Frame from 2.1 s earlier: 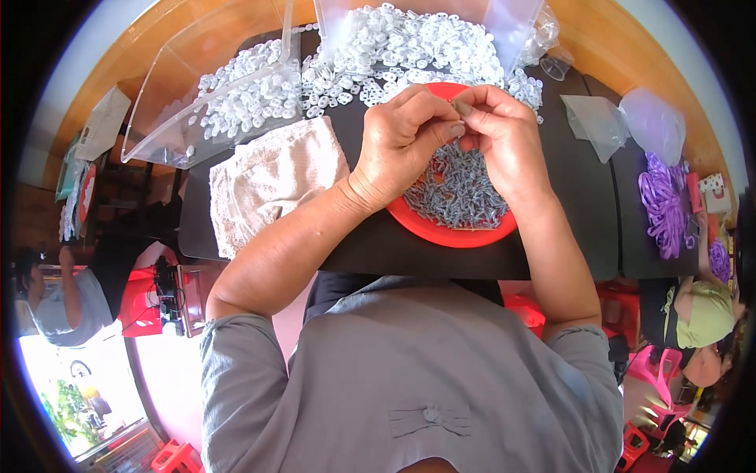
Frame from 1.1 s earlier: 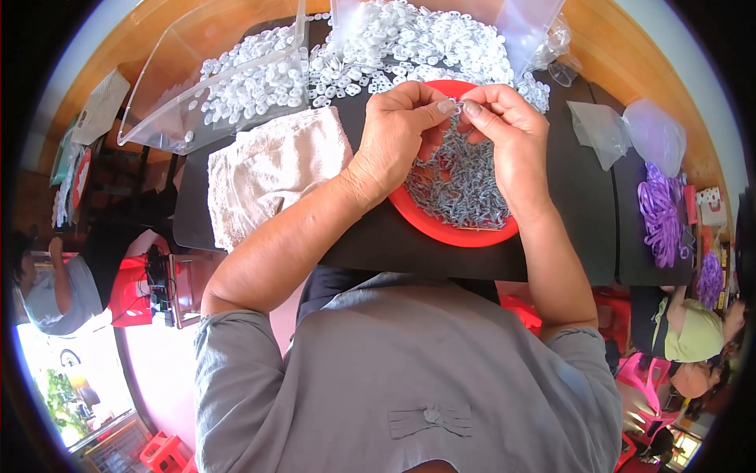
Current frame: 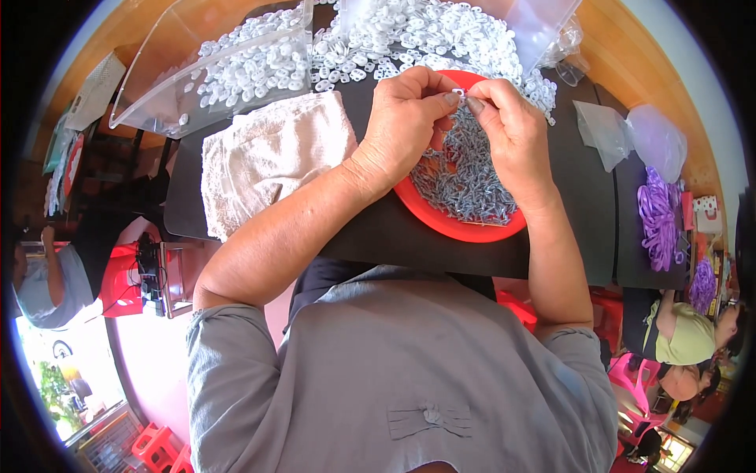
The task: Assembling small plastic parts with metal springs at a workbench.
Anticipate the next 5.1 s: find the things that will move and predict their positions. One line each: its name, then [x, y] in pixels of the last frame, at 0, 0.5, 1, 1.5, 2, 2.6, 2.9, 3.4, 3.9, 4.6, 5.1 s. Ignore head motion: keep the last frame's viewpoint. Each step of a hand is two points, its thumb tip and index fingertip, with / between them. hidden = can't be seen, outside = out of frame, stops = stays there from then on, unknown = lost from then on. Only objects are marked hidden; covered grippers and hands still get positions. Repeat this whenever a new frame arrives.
small white plastic cap: hidden hidden hidden hidden hidden hidden hidden [358, 74] [437, 45] [469, 88] [463, 91]
left hand: [455, 95]/[455, 99] [457, 97]/[455, 102] [456, 99]/[454, 104] [459, 97]/[456, 102] [456, 98]/[454, 105] [472, 129]/[467, 129] [483, 156]/[479, 152] [476, 155]/[481, 155] [472, 118]/[470, 122] [450, 94]/[446, 103] [454, 97]/[452, 104]
right hand: [474, 99]/[477, 95] [476, 97]/[478, 92] [471, 101]/[473, 101] [480, 94]/[479, 94] [473, 98]/[473, 102] [456, 76]/[456, 79] [377, 65]/[379, 61] [363, 73]/[367, 65] [437, 48]/[437, 46] [477, 87]/[470, 85] [474, 88]/[466, 88]

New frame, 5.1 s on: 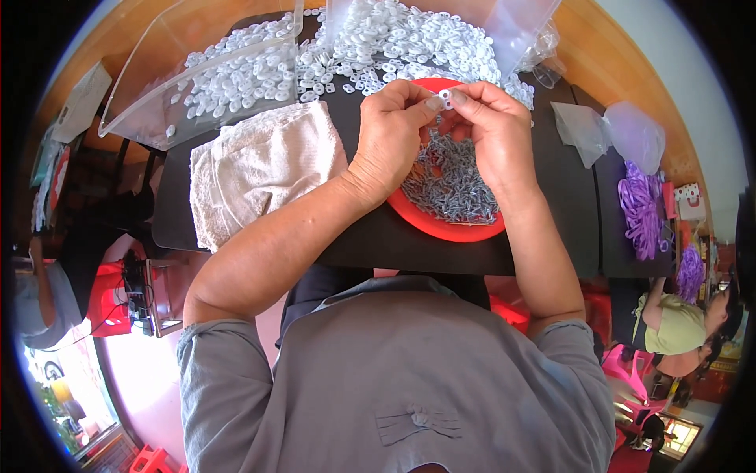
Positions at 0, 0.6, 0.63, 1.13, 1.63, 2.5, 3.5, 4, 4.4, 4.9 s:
small white plastic part: [443, 102] [457, 104] [456, 106] [454, 115] [441, 104] hidden hidden hidden hidden hidden
small white plastic cap: [445, 97] [461, 100] [460, 102] [454, 112] [441, 103] hidden hidden hidden hidden hidden
left hand: [437, 103]/[434, 110] [464, 113]/[459, 102] [468, 118]/[462, 103] [472, 129]/[466, 107] [460, 118]/[444, 107] [346, 85]/[343, 78] [351, 96]/[345, 88] [352, 94]/[347, 91] [354, 92]/[353, 88] [358, 90]/[349, 86]
right hand: [456, 94]/[448, 95] [471, 95]/[457, 102] [472, 95]/[456, 103] [468, 104]/[458, 124] [458, 99]/[448, 120] [454, 138]/[453, 136] [463, 137]/[453, 136] [452, 127]/[449, 113] [452, 114]/[446, 113] [461, 115]/[457, 110]

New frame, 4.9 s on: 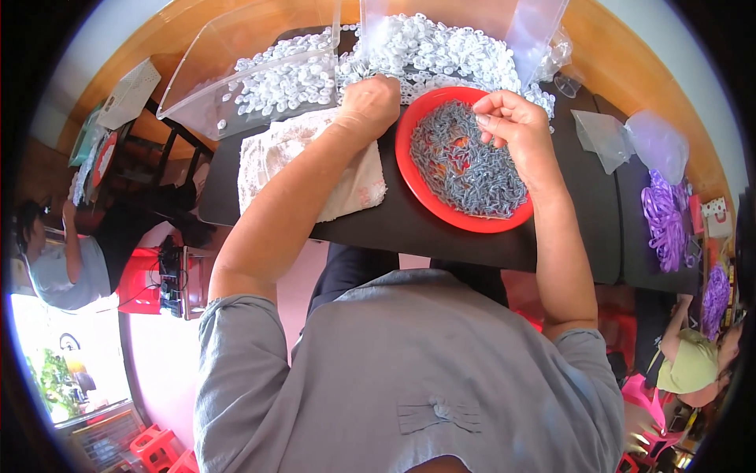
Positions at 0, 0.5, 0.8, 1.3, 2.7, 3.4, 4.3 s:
small white plastic part: hidden [467, 114] [479, 111] [472, 109] [476, 136] [468, 129] [469, 128]
left hand: [393, 99]/[386, 96] [460, 102]/[460, 114] [473, 111]/[476, 117] [466, 109]/[466, 110] [472, 125]/[474, 128] [465, 116]/[465, 128] [465, 116]/[464, 109]
right hand: [481, 119]/[478, 114] [488, 111]/[480, 102] [482, 111]/[477, 106] [482, 113]/[475, 113] [483, 111]/[488, 101] [478, 109]/[474, 103] [474, 112]/[470, 111]

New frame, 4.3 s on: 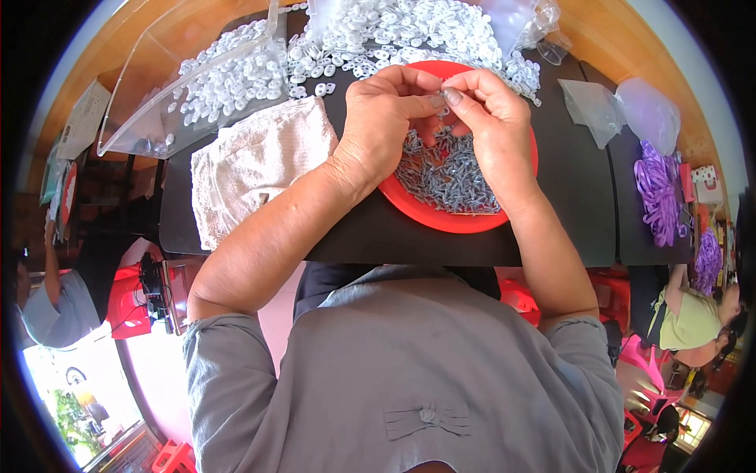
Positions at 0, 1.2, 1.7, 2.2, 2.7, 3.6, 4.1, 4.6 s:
small white plastic part: [444, 110] [446, 89] [445, 87] [439, 86] [448, 88] hidden hidden hidden
left hand: [438, 96]/[436, 88] [440, 90]/[442, 99] [441, 91]/[439, 100] [437, 89]/[438, 100] [441, 94]/[439, 102] [462, 124]/[456, 126] [464, 124]/[456, 126] [466, 133]/[460, 130]
right hand: [448, 92]/[444, 90] [454, 90]/[449, 86] [456, 90]/[451, 89] [450, 86]/[445, 87] [454, 89]/[451, 93] [425, 54]/[425, 47] [422, 45]/[416, 38] [395, 58]/[391, 52]

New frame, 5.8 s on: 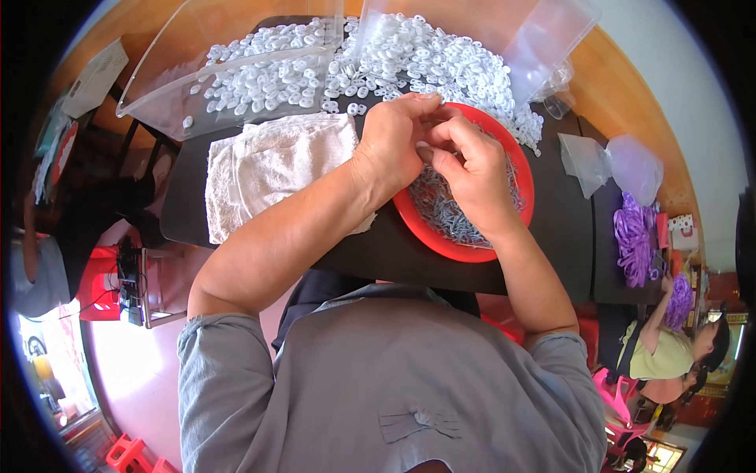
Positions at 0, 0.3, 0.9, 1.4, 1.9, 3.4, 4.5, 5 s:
small white plastic part: hidden [453, 107] [462, 118] [470, 124] [470, 124] [470, 122] [472, 148] hidden
small white plastic cap: [422, 145] [480, 124] [476, 122] [473, 121] [472, 121] [473, 119] [472, 146] hidden
left hand: [430, 98]/[441, 104] [445, 106]/[447, 114] [457, 118]/[453, 124] [466, 126]/[464, 134] [463, 127]/[460, 132] [466, 125]/[461, 130] [487, 167]/[476, 148] outside
right hand: [430, 148]/[432, 141] [488, 122]/[479, 126] [484, 120]/[476, 121] [482, 121]/[473, 124] [481, 124]/[473, 130] [482, 122]/[473, 130] [483, 140]/[473, 154] [476, 135]/[475, 136]

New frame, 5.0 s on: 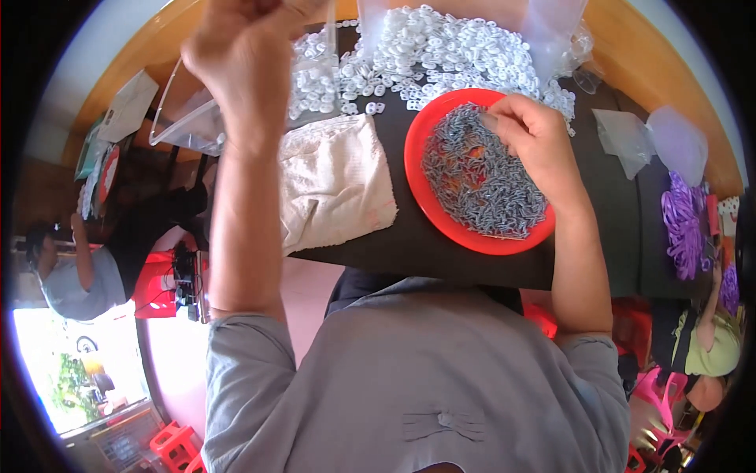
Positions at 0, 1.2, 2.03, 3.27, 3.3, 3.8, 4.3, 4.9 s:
small white plastic part: hidden hidden hidden [472, 113] [471, 114] [473, 123] [474, 153] hidden
left hand: [320, 3]/outside [380, 110]/[371, 103] [402, 106]/[387, 101] [465, 111]/[467, 113] [465, 111]/[466, 114] [469, 111]/[467, 119] [471, 138]/[467, 129] [478, 134]/[473, 131]
right hand: [487, 119]/[489, 120] [484, 165]/[487, 163] [492, 162]/[494, 152] [479, 113]/[474, 116] [479, 112]/[473, 116] [483, 119]/[477, 120] [500, 140]/[495, 133] [493, 146]/[495, 140]

